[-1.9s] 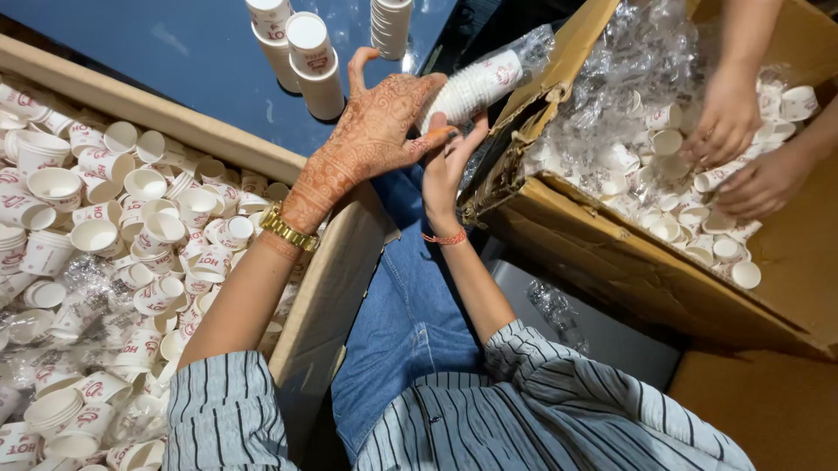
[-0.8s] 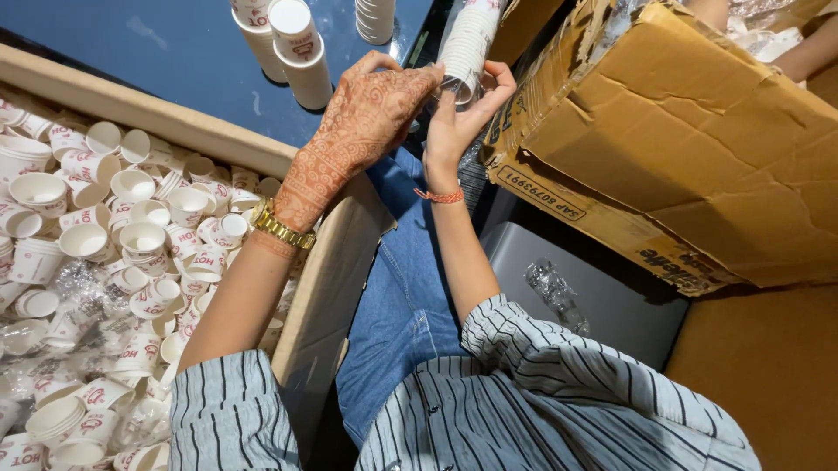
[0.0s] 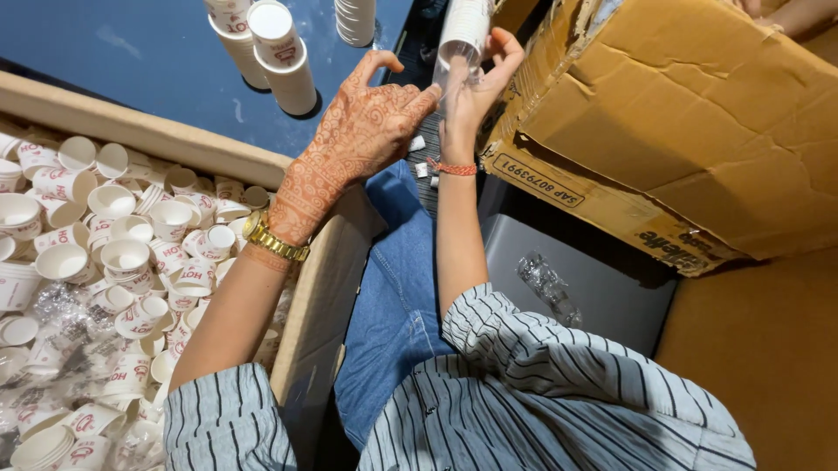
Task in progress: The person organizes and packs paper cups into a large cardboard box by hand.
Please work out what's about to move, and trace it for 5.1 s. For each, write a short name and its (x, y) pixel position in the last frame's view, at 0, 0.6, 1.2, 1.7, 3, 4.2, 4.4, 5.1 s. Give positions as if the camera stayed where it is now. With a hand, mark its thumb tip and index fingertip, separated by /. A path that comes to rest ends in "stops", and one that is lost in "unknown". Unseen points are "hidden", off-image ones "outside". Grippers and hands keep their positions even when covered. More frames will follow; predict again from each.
plastic-wrapped stack of paper cups: (465, 26) (431, 74) (416, 103) (405, 76) (432, 91) (474, 64) (498, 15) hidden
left hand: (410, 115)/(434, 88) (427, 143)/(452, 63) (403, 123)/(416, 77) (421, 140)/(421, 77) (405, 132)/(423, 102) (419, 117)/(382, 10) (409, 113)/(380, 29) (410, 130)/(396, 109)
right hand: (460, 58)/(496, 32) (420, 112)/(450, 74) (444, 158)/(436, 96) (432, 126)/(447, 108) (449, 119)/(430, 93) (466, 103)/(481, 38) (489, 40)/outside unknown

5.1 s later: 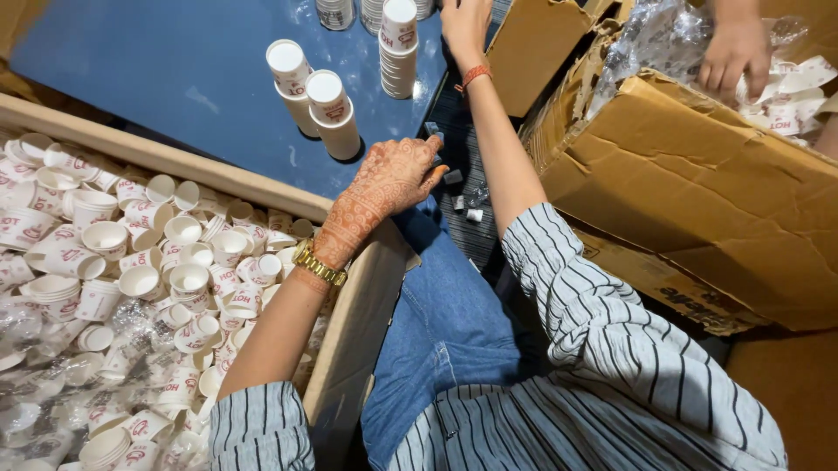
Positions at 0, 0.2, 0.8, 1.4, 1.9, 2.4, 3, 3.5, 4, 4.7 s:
clear plastic sleeve: hidden hidden hidden hidden (129, 305) (182, 187) (369, 168) (359, 54) (351, 64) (339, 98)
left hand: (441, 167)/(429, 146) (442, 160)/(429, 148) (240, 248)/(215, 231) (228, 444)/(235, 431) (99, 337)/(118, 290) (69, 211)/(39, 182) (303, 102)/(303, 99) (277, 83)/(278, 87) (294, 112)/(291, 116) (319, 165)/(312, 143)

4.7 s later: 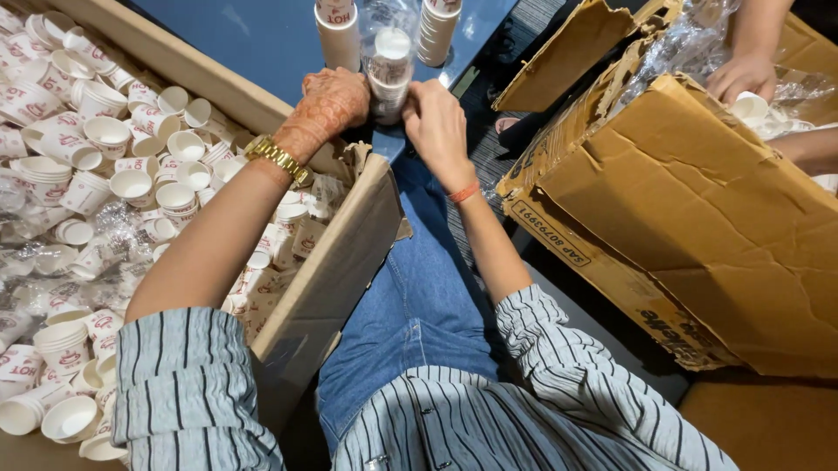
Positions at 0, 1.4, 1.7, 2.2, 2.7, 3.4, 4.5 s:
stack of white paper cups: (389, 79) (411, 74) (405, 75) (426, 82) (409, 63) (487, 57) (421, 65)
clear plastic sleeve: (389, 55) (409, 62) (405, 68) (427, 78) (408, 66) (485, 63) (416, 66)
left hand: (354, 118)/(351, 97) (404, 111)/(388, 44) (417, 120)/(407, 55) (427, 98)/(425, 62) (400, 35)/(399, 21) (443, 143)/(445, 132) (421, 131)/(439, 99)
right hand: (406, 107)/(405, 96) (396, 97)/(429, 39) (398, 126)/(423, 79) (390, 155)/(456, 91) (405, 145)/(451, 98) (467, 95)/(523, 68) (433, 169)/(455, 121)

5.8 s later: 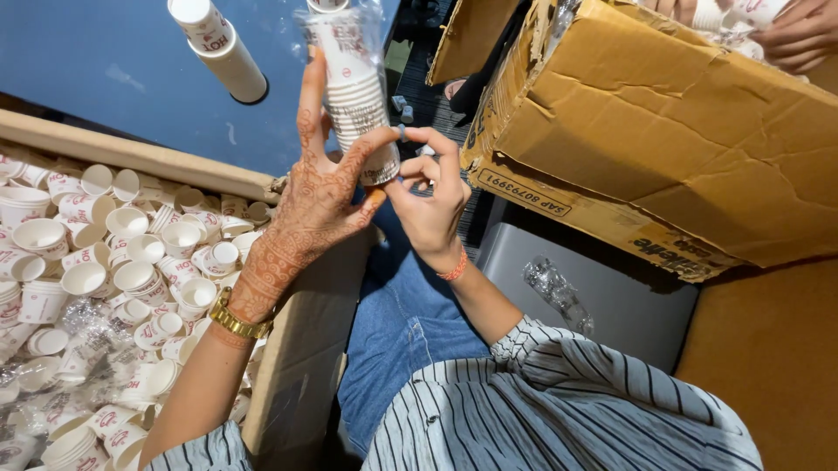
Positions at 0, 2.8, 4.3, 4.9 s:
stack of white paper cups: hidden (331, 48) (270, 82) (270, 82)
left hand: (380, 186)/(395, 130) (341, 159)/(336, 149) unknown
right hand: (385, 168)/(413, 130) (316, 44)/(344, 22) (324, 144)/(332, 81) (219, 237)/(197, 181)

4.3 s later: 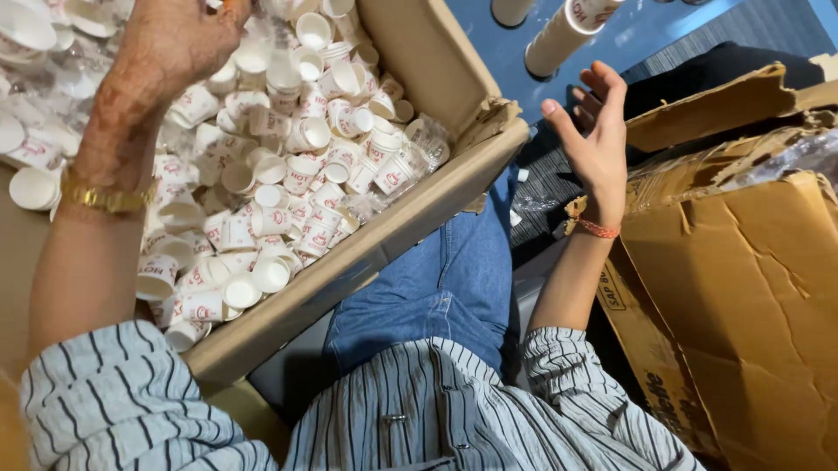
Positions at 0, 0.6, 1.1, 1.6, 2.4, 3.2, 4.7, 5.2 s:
stack of white paper cups: (568, 34) (568, 34) (568, 34) (568, 34) (568, 34) (568, 34) (557, 51) (569, 33)
clear plastic sleeve: hidden (502, 46) (607, 61) (620, 34) outside outside (568, 35) (577, 22)
right hand: (548, 105)/(602, 62) (481, 115)/(525, 59) (588, 86)/(614, 74) (659, 51)/(673, 34) outside (592, 50)/(606, 41) (569, 72)/(618, 38) (535, 90)/(577, 49)

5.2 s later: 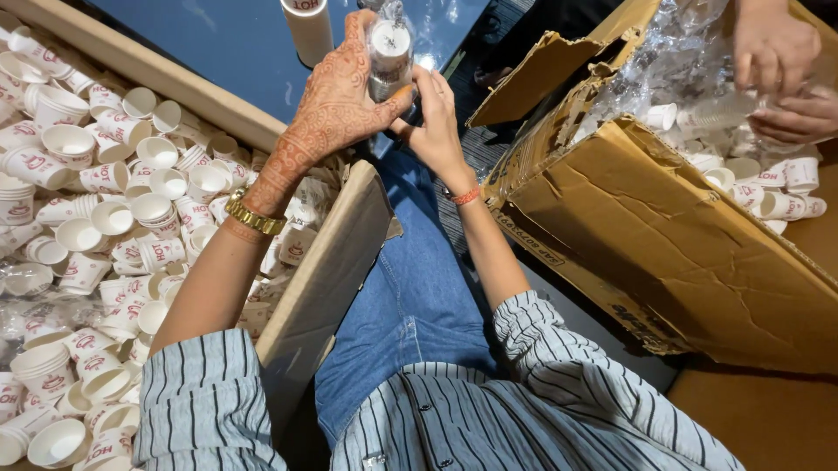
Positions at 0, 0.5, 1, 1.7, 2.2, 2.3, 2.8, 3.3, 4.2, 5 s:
stack of white paper cups: (389, 63) (396, 75) (400, 64) (411, 73) (416, 66) (420, 65) (405, 68) (415, 73) (384, 90) (507, 75)
clear plastic sleeve: (389, 52) (396, 69) (398, 56) (412, 64) (404, 59) (408, 59) (397, 61) (404, 67) (381, 88) (502, 82)
left hand: (406, 95)/(376, 26) (383, 125)/(367, 78) (408, 83)/(393, 18) (422, 69)/(393, 29) (390, 52)/(391, 34) (390, 53)/(392, 32) (381, 46)/(377, 15) (409, 56)/(389, 47) (391, 52)/(367, 26) (451, 163)/(470, 143)
right hand: (393, 117)/(407, 70) (383, 101)/(414, 39) (386, 114)/(411, 67) (383, 112)/(406, 69) (380, 106)/(419, 55) (379, 105)/(419, 57) (381, 107)/(421, 59) (381, 110)/(421, 60) (371, 155)/(412, 78) (477, 94)/(537, 62)

